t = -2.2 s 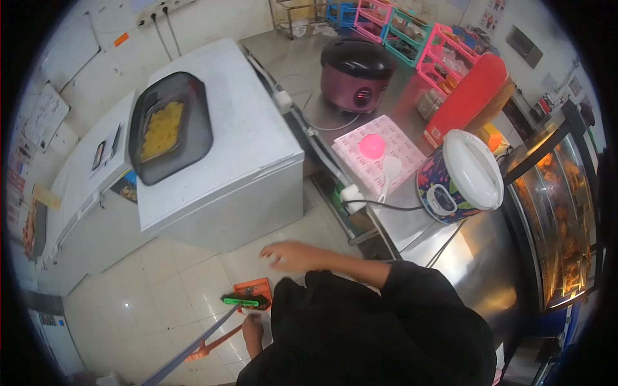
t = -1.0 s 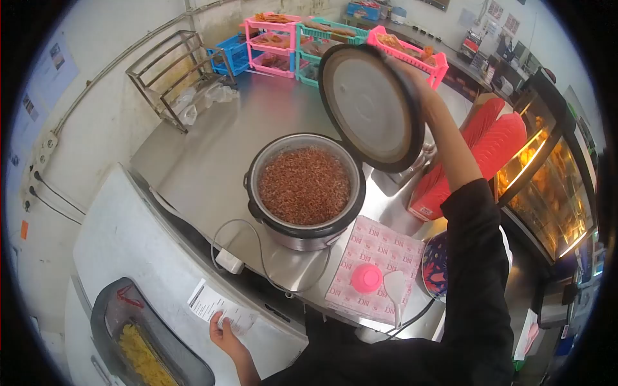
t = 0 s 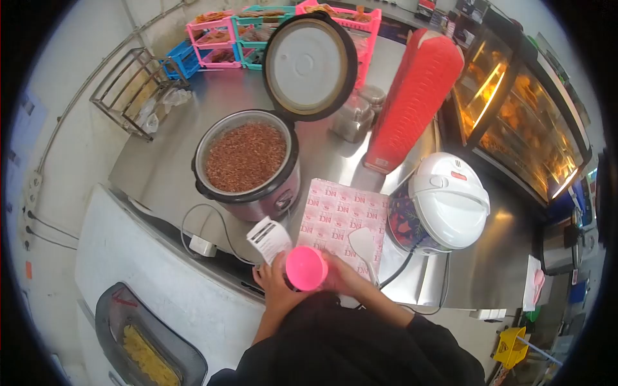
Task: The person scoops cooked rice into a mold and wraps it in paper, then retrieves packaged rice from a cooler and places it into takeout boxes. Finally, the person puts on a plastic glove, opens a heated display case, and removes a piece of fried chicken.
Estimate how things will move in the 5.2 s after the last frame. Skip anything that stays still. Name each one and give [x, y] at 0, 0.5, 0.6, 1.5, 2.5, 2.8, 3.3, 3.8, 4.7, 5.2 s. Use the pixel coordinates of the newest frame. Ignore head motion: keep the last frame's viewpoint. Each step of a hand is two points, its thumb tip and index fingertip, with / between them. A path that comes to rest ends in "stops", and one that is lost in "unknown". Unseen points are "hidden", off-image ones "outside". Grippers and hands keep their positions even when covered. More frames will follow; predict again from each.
pink rice mold bowl: [306, 268] [261, 220] [246, 149] [218, 157] [244, 128] [267, 139] [258, 152] [248, 167] [259, 162] [245, 128]
white printed receipt: [269, 239] [202, 240] [177, 243] [194, 181] [194, 182] [194, 182] [192, 182] [192, 188] [182, 212] [189, 281]
portion of red rice: hidden hidden hidden hidden hidden hidden hidden hidden [249, 164] [231, 125]
left hand: [319, 288]/[283, 254] [249, 273]/[216, 249] [208, 251]/[190, 242] [244, 215]/[204, 196] [245, 216]/[205, 197] [245, 214]/[204, 197] [242, 216]/[202, 197] [237, 210]/[202, 199] [206, 225]/[191, 218] [163, 253]/[171, 256]
right hand: [322, 254]/[311, 253] [262, 234]/[260, 204] [244, 169]/[243, 133] [220, 164]/[212, 144] [250, 141]/[239, 119] [266, 151]/[265, 127] [241, 160]/[262, 147] [241, 176]/[244, 159] [247, 147]/[254, 152] [244, 119]/[245, 126]

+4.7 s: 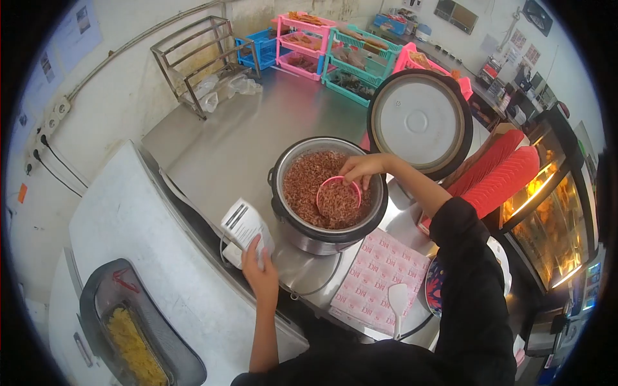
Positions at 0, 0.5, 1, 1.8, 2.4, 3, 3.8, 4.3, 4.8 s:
pink rice mold bowl: [339, 198] [348, 164] [349, 161] [358, 172] [342, 186] [335, 172] [331, 165] [336, 177] [336, 178]
white rice paddle: [399, 303] [399, 303] [398, 302] [398, 301] [425, 207] [358, 119] [345, 155] [347, 163] [347, 174]
white printed receipt: [247, 227] [261, 319] [345, 233] [369, 232] [348, 241] [340, 228] [335, 217] [328, 229] [330, 230]
portion of red rice: [339, 201] [344, 158] [351, 147] [360, 161] [344, 176] [336, 164] [330, 157] [338, 174] [336, 180]
left hand: [274, 250]/[257, 237] [234, 281]/[244, 287] [351, 173]/[345, 162] [366, 189]/[353, 165] [346, 201]/[338, 184] [338, 186]/[332, 176] [333, 169]/[331, 164] [333, 180]/[332, 179] [337, 184]/[329, 176]
right hand: [344, 184]/[345, 189] [364, 160]/[356, 165] [362, 160]/[349, 167] [400, 322]/[413, 313] [434, 245]/[438, 237] [376, 130]/[379, 126] [374, 159]/[377, 174] [381, 163]/[375, 179] [379, 177]/[380, 190]

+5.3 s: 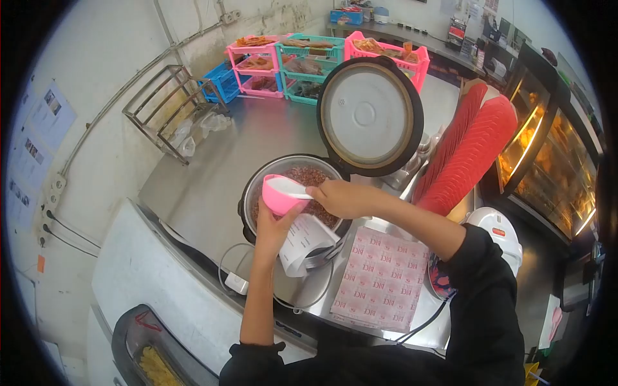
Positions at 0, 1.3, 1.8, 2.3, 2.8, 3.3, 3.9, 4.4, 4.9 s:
black rice cooker lid: [370, 117] [370, 117] [370, 117] [370, 117] [369, 116] [295, 197] [297, 202] stops
pink rice mold bowl: [284, 196] [292, 215] [278, 198] [269, 203] [214, 269] [214, 320] [252, 318] [211, 337] [309, 331]
white rice paddle: [292, 190] [301, 209] [290, 168] [272, 202] [388, 78] [262, 248] [391, 214] stops
white printed receipt: [306, 241] [279, 263] [280, 250] [288, 252] [260, 300] [259, 340] [295, 345] [257, 349] [332, 361]
portion of red rice: hidden hidden [278, 196] [243, 233] [214, 266] [212, 317] [251, 316] [207, 336] [309, 329]
left hand: [301, 205]/[279, 182] [257, 185]/[287, 180] [241, 188]/[263, 175] [230, 198]/[246, 182] [191, 289]/[203, 267] [197, 339]/[200, 313] [239, 325]/[237, 304] [207, 346]/[196, 330] [317, 346]/[310, 321]
right hand: [304, 187]/[323, 204] [320, 202]/[333, 193] [309, 157]/[337, 170] [291, 202]/[313, 206] [395, 97]/[404, 74] [298, 250]/[270, 232] [395, 232]/[401, 224] [321, 346]/[318, 338] [345, 327]/[333, 318]

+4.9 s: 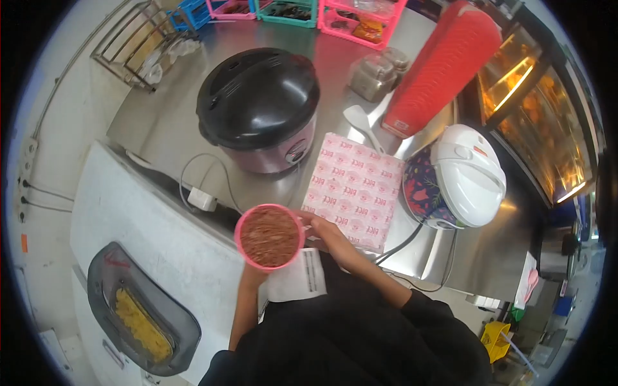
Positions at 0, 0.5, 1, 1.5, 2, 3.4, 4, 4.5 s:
pink rice mold bowl: [269, 237] [366, 213] [350, 185] [377, 171] [364, 120] [370, 125] stops
white printed receipt: [296, 276] [325, 249] [303, 263] [299, 256] [303, 253] [316, 262] [309, 259] [299, 242]
portion of red rice: [269, 237] [372, 212] [368, 201] [364, 191] stops
left hand: [279, 257]/[270, 227] [335, 232]/[330, 203] [315, 238]/[315, 202] [307, 223]/[296, 210] [305, 223]/[300, 219] [329, 238]/[333, 221] [309, 238]/[307, 228] [309, 218]/[306, 218]
right hand: [308, 229]/[296, 222] [393, 205]/[369, 197] [340, 195]/[348, 173] [369, 176]/[386, 155] [356, 125]/[368, 106] [351, 228]/[355, 221] [337, 254]/[335, 247] [383, 245]/[385, 240]

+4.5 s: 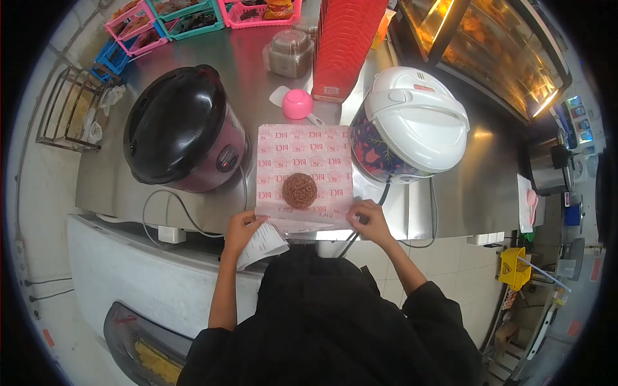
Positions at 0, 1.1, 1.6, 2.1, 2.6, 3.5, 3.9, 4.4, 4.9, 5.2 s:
white printed receipt: [263, 245] [269, 257] [284, 257] [295, 256] [295, 254] [297, 246] [287, 252] [268, 229] [246, 203] [241, 190]
pink printed rice wrapping sheet: [303, 178] [303, 170] [301, 173] [302, 176] [302, 188] [305, 192] [303, 192] [302, 189] stops
left hand: [264, 219]/[262, 220] [316, 233]/[304, 197] [317, 222]/[299, 192] [315, 215]/[293, 187] [313, 217]/[294, 187] [296, 216]/[284, 200] [289, 219]/[278, 195] [283, 201]/[282, 198] [283, 193]/[275, 172] [279, 190]/[281, 179]
right hand: [349, 221]/[350, 215] [343, 176]/[347, 181] [315, 159]/[312, 144] [303, 156]/[302, 143] [308, 181]/[299, 176] [298, 213]/[297, 192] [312, 213]/[311, 191] [322, 198]/[321, 171] [313, 172]/[314, 160] [320, 181]/[317, 175]

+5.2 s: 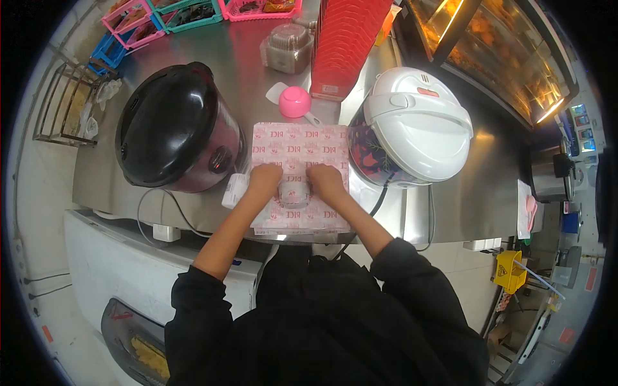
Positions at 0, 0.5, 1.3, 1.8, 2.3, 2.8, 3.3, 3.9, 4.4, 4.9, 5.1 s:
pink rice mold bowl: [295, 101] [295, 101] [295, 101] [295, 101] [295, 101] [295, 101] [295, 101] [286, 104] [283, 177] [326, 198] [351, 265]
white rice paddle: [283, 97] [283, 97] [283, 97] [283, 97] [283, 97] [283, 97] [283, 97] [277, 96] [275, 160] hidden hidden
white printed receipt: [235, 191] [264, 243] [293, 237] [314, 269] [328, 271] [326, 285] [301, 260] [251, 261] [241, 254] [292, 278] [362, 327]
pink printed rice wrapping sheet: [294, 187] [294, 195] [293, 172] [317, 194] [321, 196] [332, 206] [281, 201] [225, 216] [231, 205] [298, 217] [380, 270]
left hand: [273, 191]/[275, 180] [280, 209]/[271, 186] [283, 195]/[265, 170] [312, 225]/[310, 199] [315, 232]/[296, 192] [313, 241]/[308, 188] [283, 212]/[289, 204] [225, 224]/[233, 218] [223, 211]/[235, 207] [291, 223]/[298, 216] [380, 283]/[378, 268]
right hand: [315, 183]/[312, 177] [308, 212]/[313, 184] [286, 174]/[297, 156] [301, 225]/[334, 166] [331, 211]/[324, 174] [354, 200]/[316, 174] [287, 195]/[280, 185] [297, 121]/[296, 93] [299, 188]/[290, 169] [318, 210]/[318, 184] [404, 271]/[393, 259]

